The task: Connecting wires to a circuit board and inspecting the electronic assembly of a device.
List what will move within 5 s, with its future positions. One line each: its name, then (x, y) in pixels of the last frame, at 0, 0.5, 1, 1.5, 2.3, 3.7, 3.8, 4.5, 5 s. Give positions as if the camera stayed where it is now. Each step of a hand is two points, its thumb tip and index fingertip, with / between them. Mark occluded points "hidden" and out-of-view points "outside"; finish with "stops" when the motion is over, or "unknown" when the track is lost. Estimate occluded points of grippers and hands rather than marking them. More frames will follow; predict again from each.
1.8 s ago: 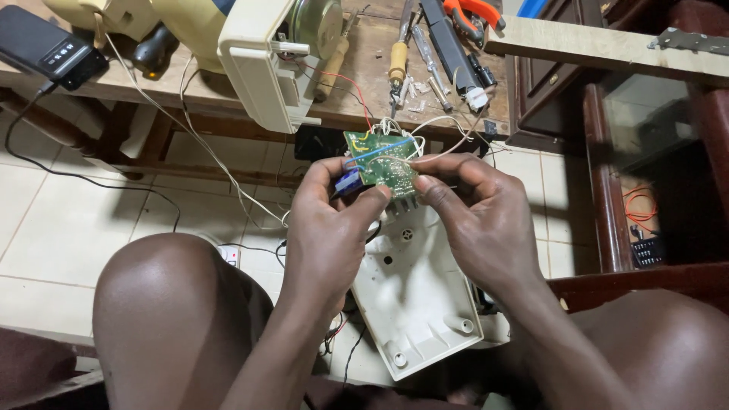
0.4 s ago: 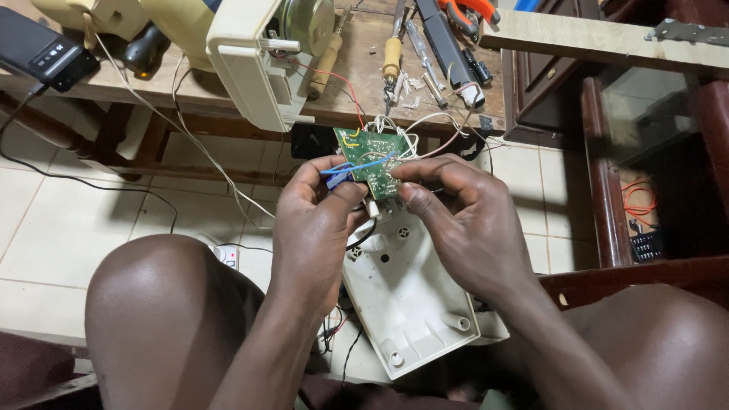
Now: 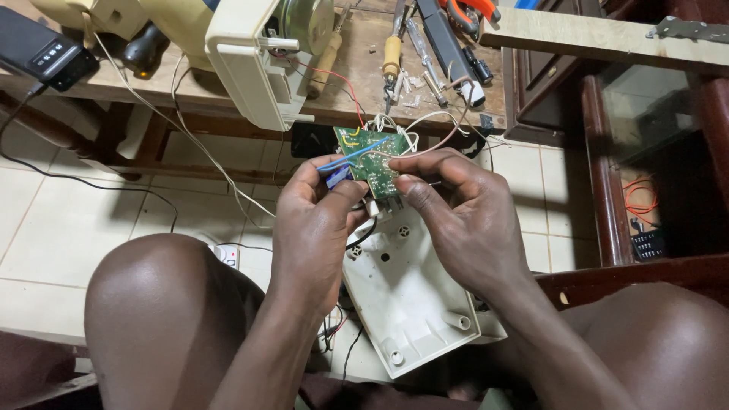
left hand: (360, 183)/(356, 163) (362, 182)/(355, 166) (363, 181)/(356, 162) (359, 175)/(357, 164) (359, 170)/(358, 167) (359, 172)/(357, 176) (362, 170)/(358, 173) (350, 169)/(355, 173) (361, 173)/(354, 176)
right hand: (400, 178)/(393, 170) (390, 190)/(383, 181) (392, 190)/(384, 182) (392, 189)/(384, 181) (391, 187)/(381, 178) stops

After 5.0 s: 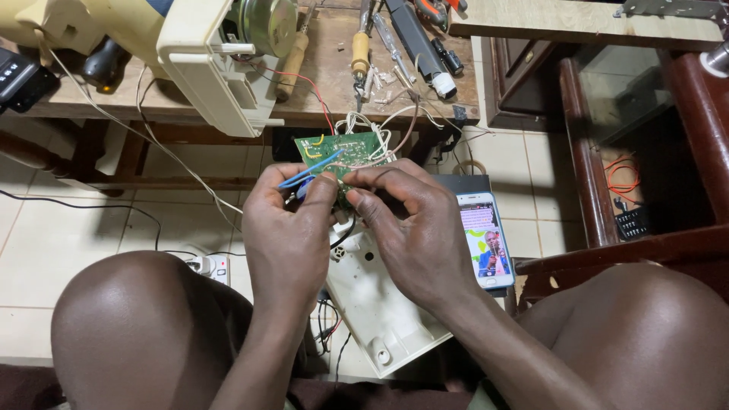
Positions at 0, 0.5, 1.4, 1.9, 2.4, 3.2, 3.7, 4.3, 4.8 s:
left hand: (326, 176)/(321, 179) (325, 181)/(323, 189) (310, 180)/(293, 182) (313, 181)/(297, 182) (310, 178)/(296, 177) (307, 177)/(289, 180) (308, 178)/(291, 182) (302, 179)/(283, 181) (304, 181)/(283, 184)
right hand: (350, 191)/(343, 185) (351, 194)/(347, 188) (359, 211)/(356, 223) (365, 217)/(365, 220) (360, 204)/(356, 229) (371, 204)/(377, 197) (381, 197)/(378, 207) (370, 193)/(366, 200) (376, 193)/(377, 206)

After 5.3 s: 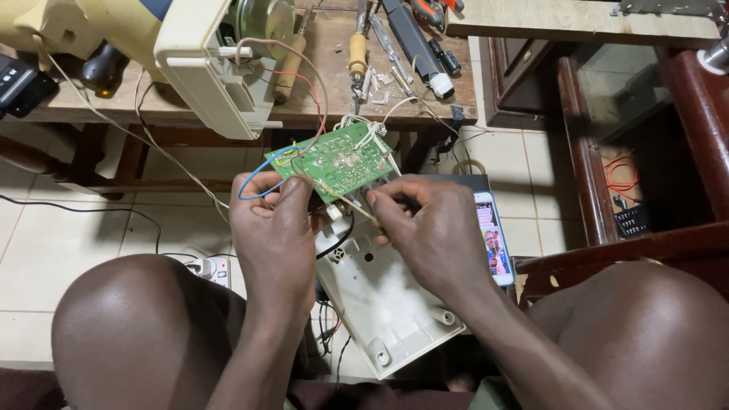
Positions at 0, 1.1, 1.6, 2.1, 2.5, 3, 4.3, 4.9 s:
left hand: (301, 182)/(280, 186) (301, 182)/(288, 179) (304, 184)/(291, 180) (304, 182)/(293, 180) (305, 180)/(292, 177) (304, 177)/(291, 178) (295, 179)/(280, 176) (295, 179)/(283, 175)
right hand: (371, 195)/(361, 210) (380, 190)/(380, 191) (384, 187)/(391, 184) (393, 171)/(380, 206) (387, 185)/(393, 184) (389, 179)/(385, 193) (391, 179)/(375, 194) (379, 186)/(378, 184)

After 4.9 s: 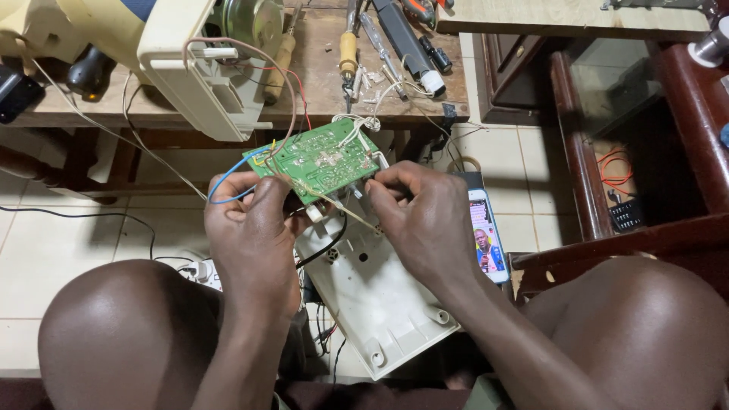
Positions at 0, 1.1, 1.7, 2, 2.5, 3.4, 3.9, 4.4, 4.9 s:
right hand: (369, 186)/(368, 184) (379, 174)/(366, 208) (375, 188)/(380, 183) (376, 183)/(373, 194) (376, 182)/(354, 206) (379, 186)/(367, 197) (369, 190)/(374, 178) (379, 172)/(377, 202) (381, 170)/(362, 198)

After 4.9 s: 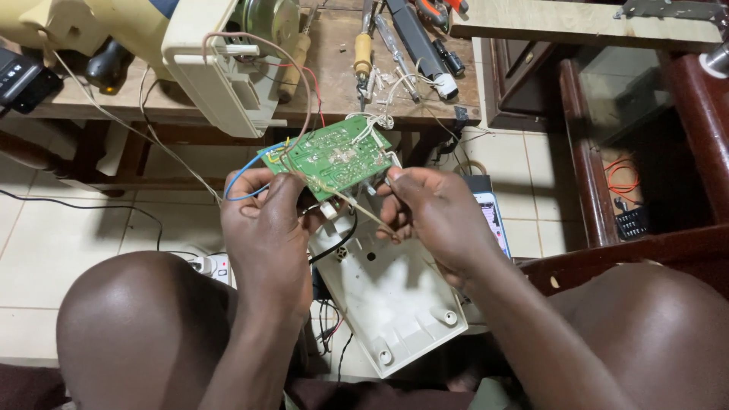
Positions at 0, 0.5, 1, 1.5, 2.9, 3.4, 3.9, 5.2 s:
left hand: (300, 175)/(286, 178) (304, 177)/(289, 177) (301, 166)/(282, 168) (304, 180)/(290, 181) (300, 167)/(278, 182) stops
right hand: (395, 170)/(375, 196) (385, 181)/(389, 191) (395, 175)/(373, 190) (387, 198)/(390, 194) (369, 193)/(376, 195) (374, 182)/(377, 207) (375, 178)/(363, 208) (371, 187)/(366, 180)

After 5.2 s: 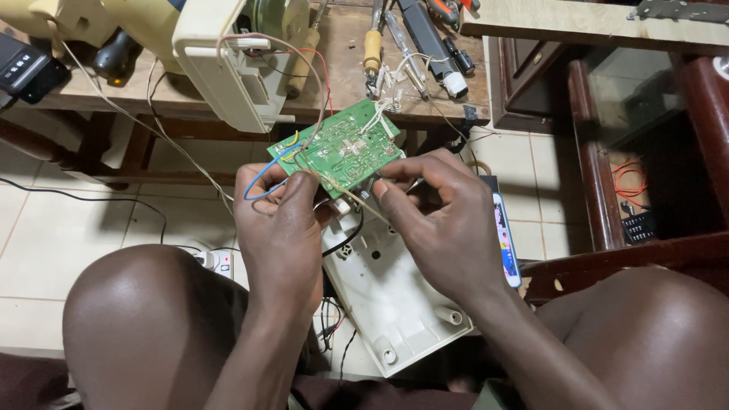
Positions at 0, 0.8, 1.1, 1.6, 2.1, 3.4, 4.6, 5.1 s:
green circuit board with wires: (337, 148) (343, 150) (344, 152) (342, 153) (342, 152) (340, 148) (346, 155) (346, 161)
left hand: (309, 175)/(286, 182) (319, 178)/(298, 181) (319, 181)/(300, 181) (319, 180)/(297, 186) (319, 179)/(297, 184) (331, 181)/(306, 167) (320, 164)/(319, 166) (335, 171)/(326, 142)
right hand: (382, 184)/(378, 177) (352, 207)/(343, 176) (349, 211)/(343, 177) (348, 207)/(344, 178) (349, 205)/(346, 177) (354, 202)/(343, 175) (371, 189)/(364, 160) (375, 192)/(367, 158)

